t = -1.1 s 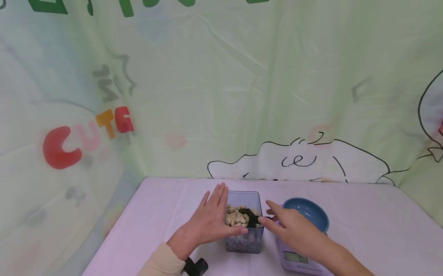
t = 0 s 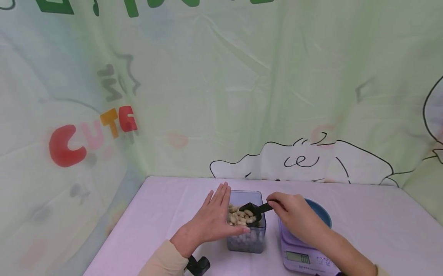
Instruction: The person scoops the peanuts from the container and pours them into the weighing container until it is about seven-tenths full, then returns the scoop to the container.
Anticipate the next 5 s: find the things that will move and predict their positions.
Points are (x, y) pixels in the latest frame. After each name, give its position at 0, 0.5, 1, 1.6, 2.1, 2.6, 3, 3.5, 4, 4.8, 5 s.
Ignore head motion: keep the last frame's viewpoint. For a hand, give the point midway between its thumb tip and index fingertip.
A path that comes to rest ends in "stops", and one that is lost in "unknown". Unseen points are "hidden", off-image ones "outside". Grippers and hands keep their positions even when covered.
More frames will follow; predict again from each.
right hand: (277, 202) (275, 203) (275, 202) (264, 199) (268, 204) (267, 204) (262, 205) (264, 206) stops

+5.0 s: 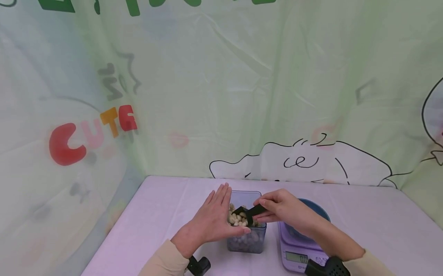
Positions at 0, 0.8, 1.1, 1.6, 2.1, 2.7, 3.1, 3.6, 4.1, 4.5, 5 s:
black plastic scoop: (249, 213) (252, 211) (254, 210) (259, 207) (264, 204) (280, 198) (290, 197) (308, 197) (324, 200) (333, 203) (339, 206)
scoopful of peanuts in shells: hidden (241, 219) (243, 216) (246, 214) (249, 210) (265, 202) (275, 201) (291, 200) (306, 201) (315, 205) (320, 207)
right hand: (266, 204) (272, 201) (277, 200) (283, 199) (290, 196) (311, 191) (325, 191) (343, 194) (360, 197) (371, 200) (376, 203)

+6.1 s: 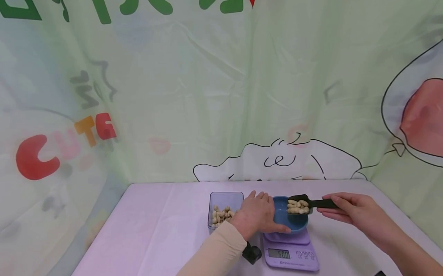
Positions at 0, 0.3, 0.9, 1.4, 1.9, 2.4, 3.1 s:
black plastic scoop: (311, 204) (312, 204) (310, 202) (312, 195) (303, 190) (288, 187) (265, 187)
scoopful of peanuts in shells: (298, 207) (299, 207) (282, 216) stops
right hand: (336, 197) (335, 197) (332, 196) (336, 189) (330, 184) (314, 180) (291, 178)

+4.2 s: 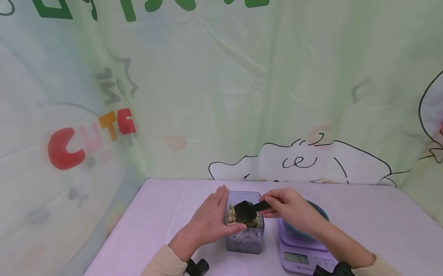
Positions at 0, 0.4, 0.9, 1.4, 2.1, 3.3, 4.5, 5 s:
black plastic scoop: hidden (249, 213) (246, 216) (247, 215) (249, 214) (257, 212) (261, 210) (263, 206)
scoopful of peanuts in shells: hidden hidden hidden hidden (235, 221) (239, 218) (243, 214) (246, 210)

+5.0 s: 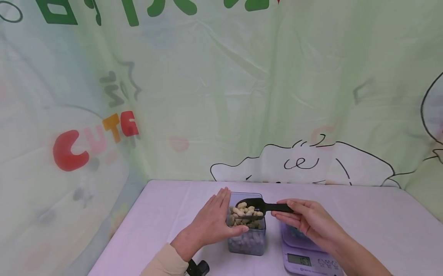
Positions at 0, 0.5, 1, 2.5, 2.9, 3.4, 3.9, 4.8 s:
black plastic scoop: (264, 207) (275, 201) (291, 200) (331, 205) (341, 207) (342, 210) (338, 212) (343, 208)
scoopful of peanuts in shells: (247, 211) (258, 204) (273, 202) (310, 203) (319, 206) (322, 209) (322, 213) (309, 221)
right hand: (291, 200) (303, 195) (323, 197) (366, 202) (378, 205) (378, 207) (371, 208) (374, 203)

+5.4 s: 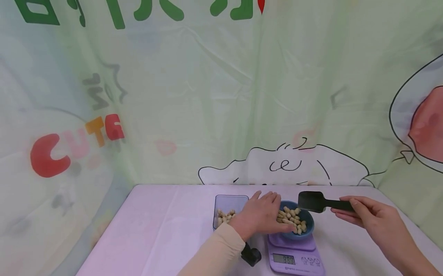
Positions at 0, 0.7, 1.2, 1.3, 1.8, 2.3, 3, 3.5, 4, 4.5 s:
black plastic scoop: (325, 203) (316, 198) (300, 191) (295, 190) (272, 190) (250, 200) (242, 214) (240, 214) stops
left hand: (297, 211) (282, 192) (255, 182) unknown
right hand: (353, 199) (342, 194) (326, 185) (320, 184) (297, 183) (270, 193) (254, 208) (254, 205) stops

